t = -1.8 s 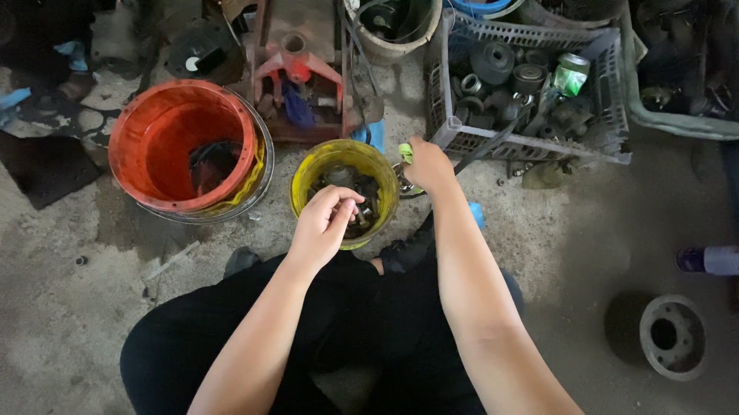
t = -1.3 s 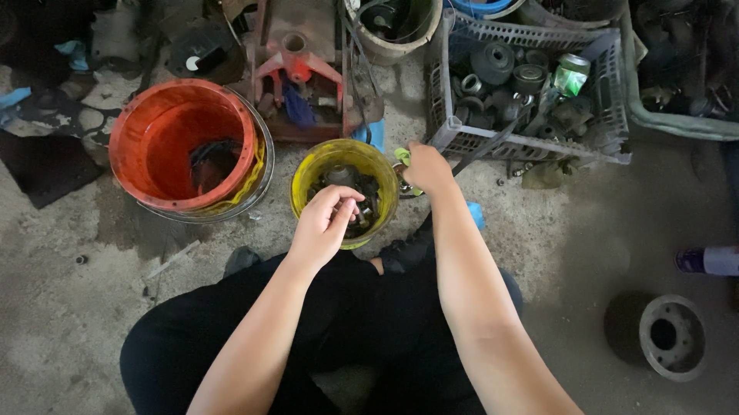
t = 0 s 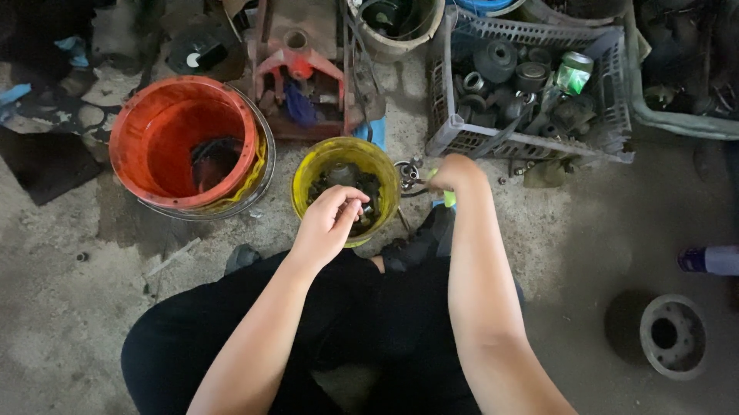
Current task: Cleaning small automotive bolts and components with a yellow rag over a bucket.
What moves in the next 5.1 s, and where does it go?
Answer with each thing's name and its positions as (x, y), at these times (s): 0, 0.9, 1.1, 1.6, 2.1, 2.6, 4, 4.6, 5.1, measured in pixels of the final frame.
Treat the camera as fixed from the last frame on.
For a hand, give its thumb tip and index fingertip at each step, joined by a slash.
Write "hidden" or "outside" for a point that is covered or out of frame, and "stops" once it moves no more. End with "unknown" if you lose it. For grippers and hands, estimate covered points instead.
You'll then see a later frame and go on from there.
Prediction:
yellow-green rag: (447, 196) (421, 218) (415, 223) (466, 197) (460, 182) (451, 181) (458, 182) (450, 194) (445, 202)
small brass fitting: hidden hidden hidden hidden (436, 177) (434, 173) (424, 160) stops
right hand: (435, 185)/(446, 181) (399, 221)/(402, 213) (402, 226)/(402, 216) (456, 195)/(466, 195) (454, 169)/(465, 164) (450, 167)/(458, 160) (448, 155)/(462, 153) (436, 195)/(443, 185) (435, 185)/(442, 181)

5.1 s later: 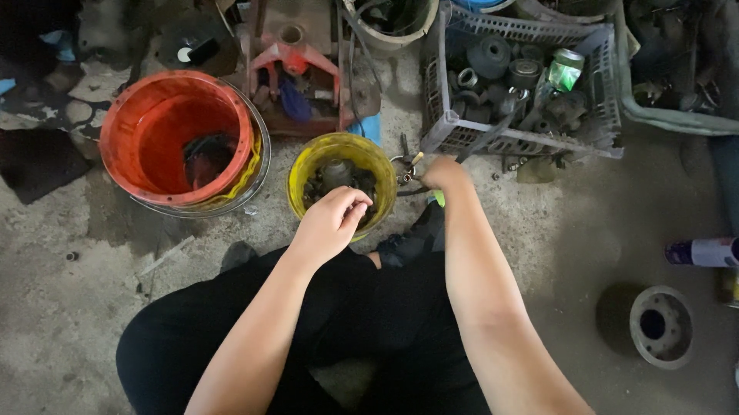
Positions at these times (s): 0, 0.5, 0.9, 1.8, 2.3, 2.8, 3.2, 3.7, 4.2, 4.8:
yellow-green rag: (439, 197) (434, 187) (434, 186) (434, 132) (450, 171) (432, 171) (426, 167) stops
right hand: (430, 181)/(436, 176) (414, 169)/(434, 167) (411, 174)/(435, 165) (419, 135)/(436, 136) (449, 148)/(439, 141) (431, 151)/(421, 148) (419, 144)/(405, 143) (420, 147)/(403, 146) (423, 146)/(411, 142) (428, 142)/(415, 146)

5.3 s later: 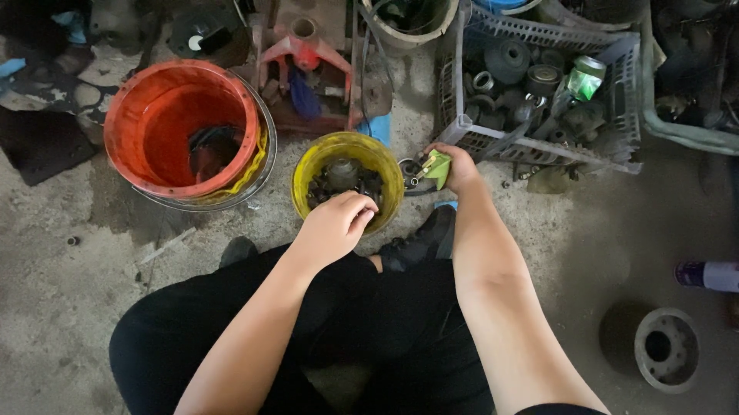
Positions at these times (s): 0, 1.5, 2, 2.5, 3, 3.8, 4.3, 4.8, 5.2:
yellow-green rag: (438, 167) (474, 162) (354, 192) (347, 194) (341, 198) (348, 174) (427, 126) (349, 186) (352, 190)
left hand: (372, 214)/(373, 210) (366, 207)/(368, 199) (339, 180)/(340, 176) (319, 177)/(320, 174) (316, 174)/(318, 173) (376, 222)/(374, 199) (314, 174)/(315, 167) (285, 169)/(297, 167) (282, 168)/(299, 169)
right hand: (438, 145)/(427, 148) (476, 137)/(461, 159) (354, 177)/(358, 167) (348, 198)/(347, 182) (355, 179)/(344, 172) (399, 161)/(357, 158) (414, 140)/(430, 124) (349, 206)/(343, 203) (358, 214)/(357, 215)

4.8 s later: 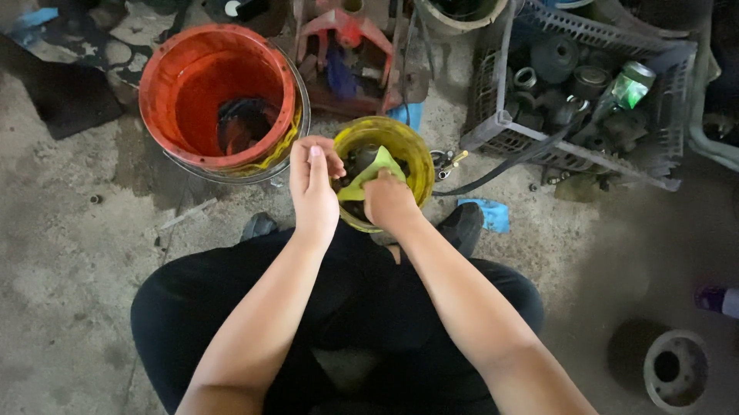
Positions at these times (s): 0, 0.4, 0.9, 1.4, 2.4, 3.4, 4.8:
yellow-green rag: (372, 173) (374, 177) (393, 162) (388, 160) (374, 153) (380, 158) (365, 165)
round silver metal washer: hidden hidden (366, 162) (363, 151) (358, 147) (365, 155) (375, 197)
left hand: (316, 147)/(328, 146) (313, 146)/(330, 148) (341, 149)/(346, 149) (339, 147)/(354, 152) (343, 150)/(357, 153) (351, 156)/(364, 157) (336, 149)/(336, 118)
right hand: (370, 193)/(364, 189) (377, 202)/(376, 202) (409, 165)/(398, 157) (430, 146)/(386, 144) (388, 175)/(373, 159) (395, 165)/(395, 146) (392, 196)/(385, 186)

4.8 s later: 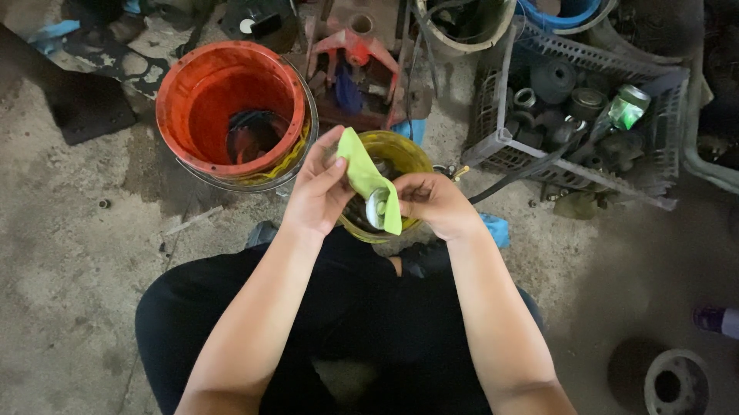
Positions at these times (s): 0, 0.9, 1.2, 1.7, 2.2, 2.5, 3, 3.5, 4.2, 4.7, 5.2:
yellow-green rag: (368, 176) (379, 168) (379, 174) (370, 177) (378, 186) (378, 187) (376, 180) (367, 182) (387, 212) (371, 185) (371, 179)
round silver metal washer: (378, 207) (385, 161) (374, 164) (366, 168) (375, 180) (378, 180) (375, 172) hidden hidden (360, 173) (365, 167)
left hand: (341, 160)/(342, 131) (361, 176)/(349, 147) (370, 176)/(352, 152) (362, 179)/(349, 156) (371, 191)/(360, 159) (367, 186)/(360, 165) (364, 177)/(366, 167) (356, 175)/(359, 168) (372, 204)/(372, 202) (357, 180)/(359, 176) (355, 174)/(356, 169)
right hand: (394, 207)/(387, 197) (404, 171)/(404, 161) (396, 176)/(398, 166) (384, 180)/(388, 174) (393, 188)/(396, 180) (389, 197)/(395, 191) (389, 183)/(391, 177) (375, 184)/(379, 181) (393, 205)/(390, 195) (380, 185)/(380, 177) (380, 183)/(379, 176)

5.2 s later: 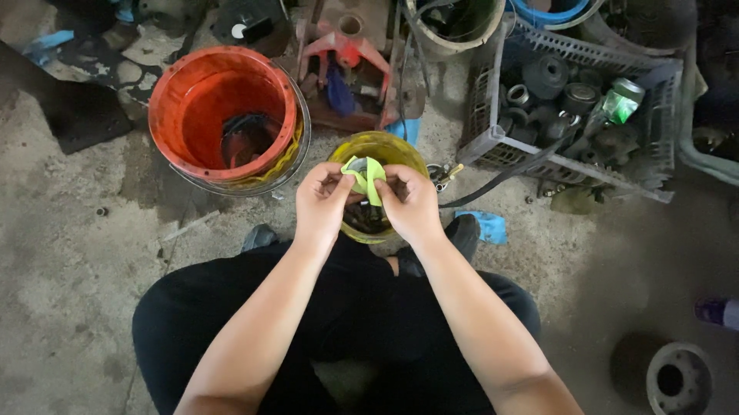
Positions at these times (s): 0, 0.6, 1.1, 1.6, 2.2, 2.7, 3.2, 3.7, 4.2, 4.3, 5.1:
yellow-green rag: (366, 179) (355, 167) (364, 169) (365, 172) (366, 178) (370, 175) (378, 148) (386, 149) (386, 150) (388, 151) (373, 159)
round silver metal washer: (359, 167) (341, 155) (350, 156) (349, 157) (352, 162) (357, 159) (364, 129) (368, 133) (370, 141) (371, 143) (365, 139)
left hand: (350, 175)/(350, 170) (335, 164)/(338, 162) (343, 165)/(343, 164) (341, 166)/(342, 164) (342, 171)/(344, 169) (347, 171)/(347, 164) (355, 145)/(353, 134) (352, 143)/(352, 135) (349, 143)/(348, 132) (348, 143)/(347, 132) (342, 141)/(341, 133)
right hand: (375, 183)/(374, 176) (418, 179)/(414, 156) unknown

